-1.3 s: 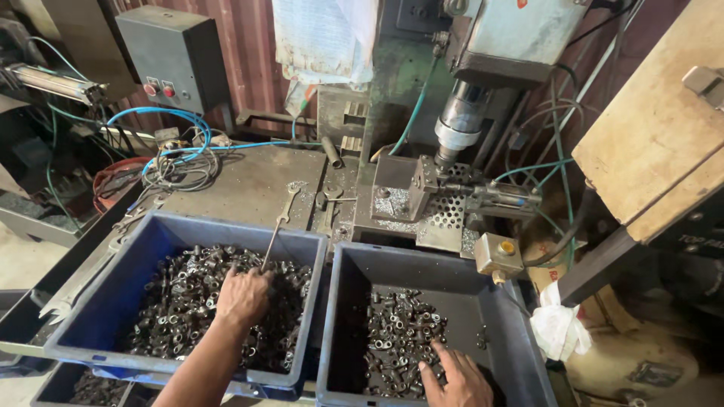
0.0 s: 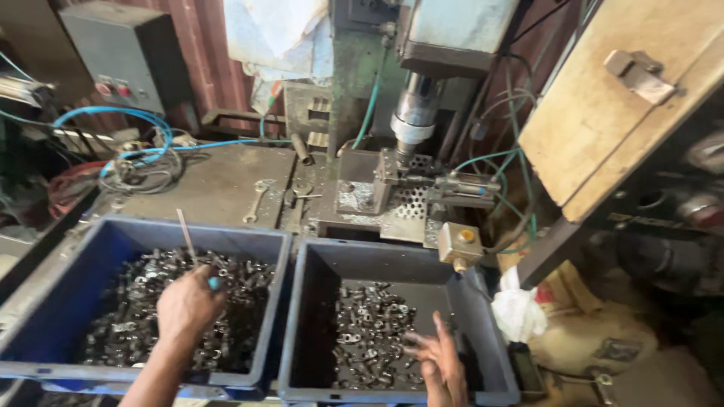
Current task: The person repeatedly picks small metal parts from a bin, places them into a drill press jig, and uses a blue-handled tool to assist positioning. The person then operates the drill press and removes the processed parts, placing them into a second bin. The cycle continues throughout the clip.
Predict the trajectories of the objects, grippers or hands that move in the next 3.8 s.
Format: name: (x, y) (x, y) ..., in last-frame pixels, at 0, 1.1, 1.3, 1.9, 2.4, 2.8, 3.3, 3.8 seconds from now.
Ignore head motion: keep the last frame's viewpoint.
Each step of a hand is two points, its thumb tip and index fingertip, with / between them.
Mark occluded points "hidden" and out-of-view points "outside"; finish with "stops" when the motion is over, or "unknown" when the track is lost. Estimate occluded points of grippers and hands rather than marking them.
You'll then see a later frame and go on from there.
blue-handled metal rod tool: (196, 256) (377, 298) (385, 295) (392, 193) (364, 191) (392, 184) (375, 182) (334, 287)
left hand: (225, 286)/(217, 276) (400, 336)/(396, 331) (400, 331)/(397, 307) (384, 196)/(378, 197) (372, 197)/(363, 194) (385, 191)/(381, 185) (379, 197)/(379, 193) (334, 294)/(336, 279)
right hand: (425, 357)/(440, 316) (399, 358)/(393, 339) (400, 353)/(397, 336) (395, 350)/(397, 333) (394, 351)/(396, 335) (397, 349)/(395, 341) (397, 351)/(395, 345) (409, 345)/(405, 337)

